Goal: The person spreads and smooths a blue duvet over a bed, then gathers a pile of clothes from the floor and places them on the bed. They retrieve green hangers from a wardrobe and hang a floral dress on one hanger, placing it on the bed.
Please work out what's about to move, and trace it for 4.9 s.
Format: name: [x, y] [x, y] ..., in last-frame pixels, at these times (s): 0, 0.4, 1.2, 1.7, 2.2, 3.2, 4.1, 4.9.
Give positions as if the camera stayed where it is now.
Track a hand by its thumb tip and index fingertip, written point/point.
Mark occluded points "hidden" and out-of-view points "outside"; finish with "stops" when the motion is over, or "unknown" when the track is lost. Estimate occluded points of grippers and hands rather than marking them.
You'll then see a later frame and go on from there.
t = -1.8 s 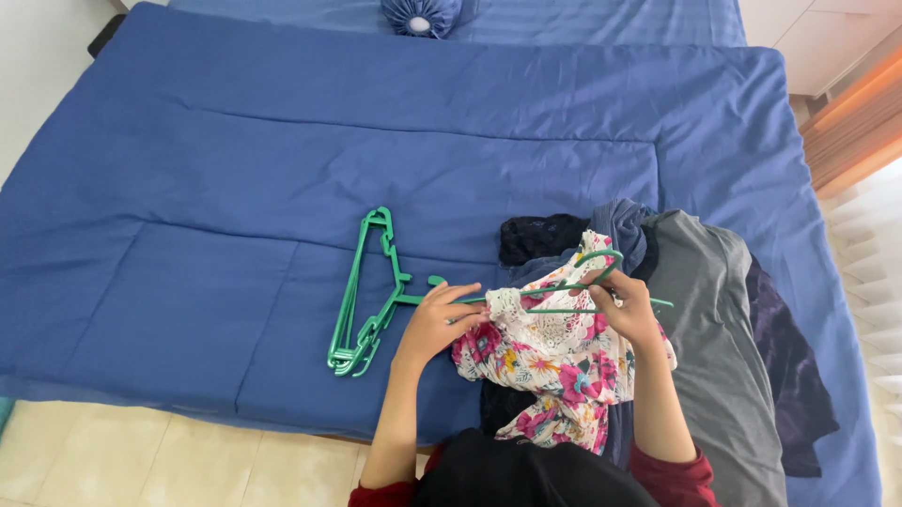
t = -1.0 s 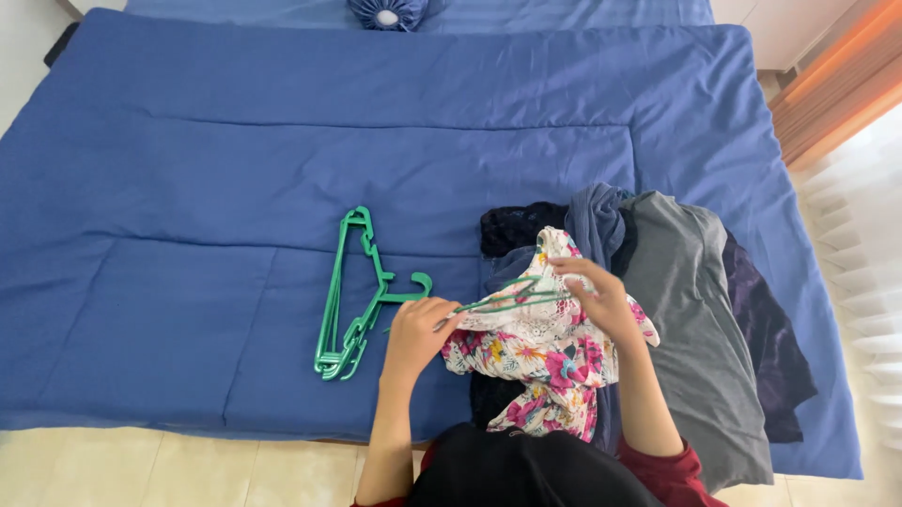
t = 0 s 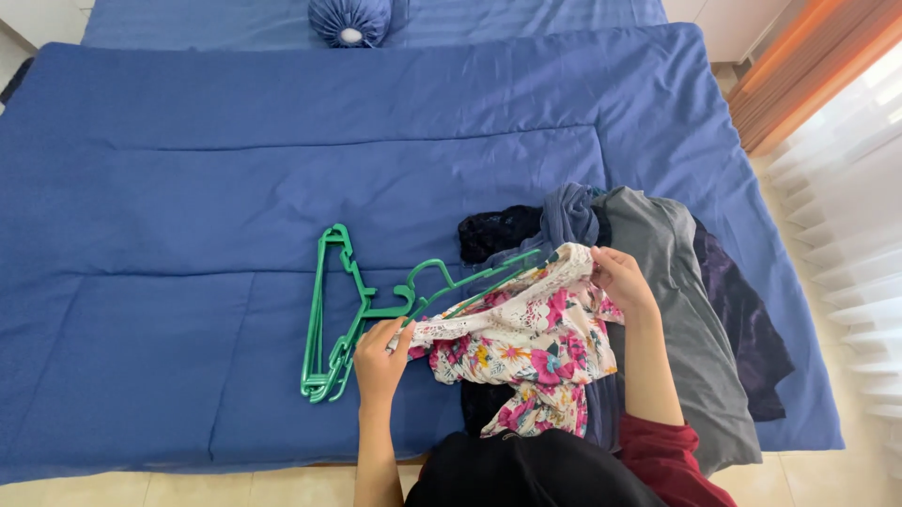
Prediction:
floral dress with lace collar: [528, 349] [531, 353] [531, 359] [531, 361] [543, 378] outside outside [157, 386]
green plastic hanger: [465, 287] [474, 294] [502, 300] [540, 289] [605, 318] outside outside [117, 198]
left hand: [411, 326]/[404, 321] [420, 327]/[413, 322] [449, 325]/[442, 319] [444, 320]/[395, 280] [493, 366]/[493, 350] outside outside [41, 426]/[11, 415]
right hand: [594, 249]/[587, 256] [607, 248]/[594, 247] [567, 287]/[566, 264] [594, 296]/[593, 282] [654, 344]/[663, 336] outside outside [115, 217]/[129, 202]

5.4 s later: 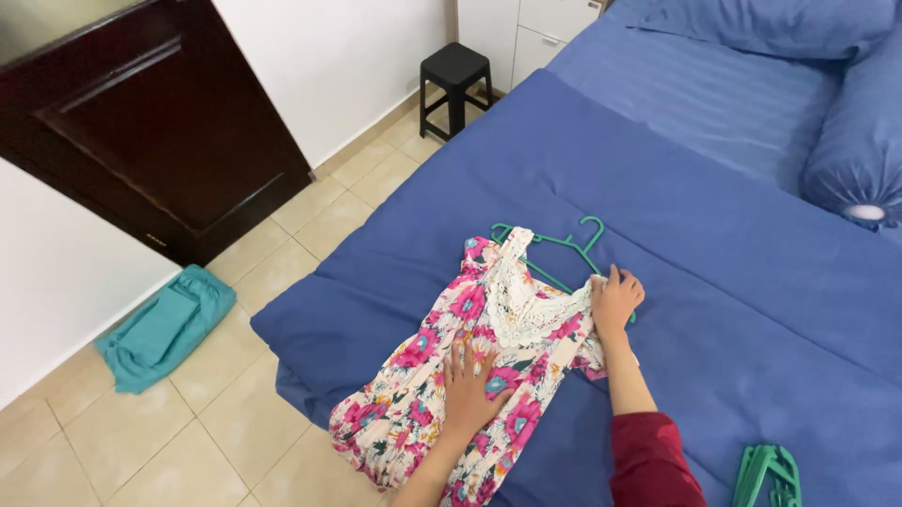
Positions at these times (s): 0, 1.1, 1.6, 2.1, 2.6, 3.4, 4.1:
floral dress with lace collar: [458, 377] [489, 351] stops
green plastic hanger: [568, 256] [575, 236] stops
left hand: [512, 388]/[493, 347] outside outside outside outside outside outside
right hand: [592, 276]/[610, 266] outside outside outside outside outside outside

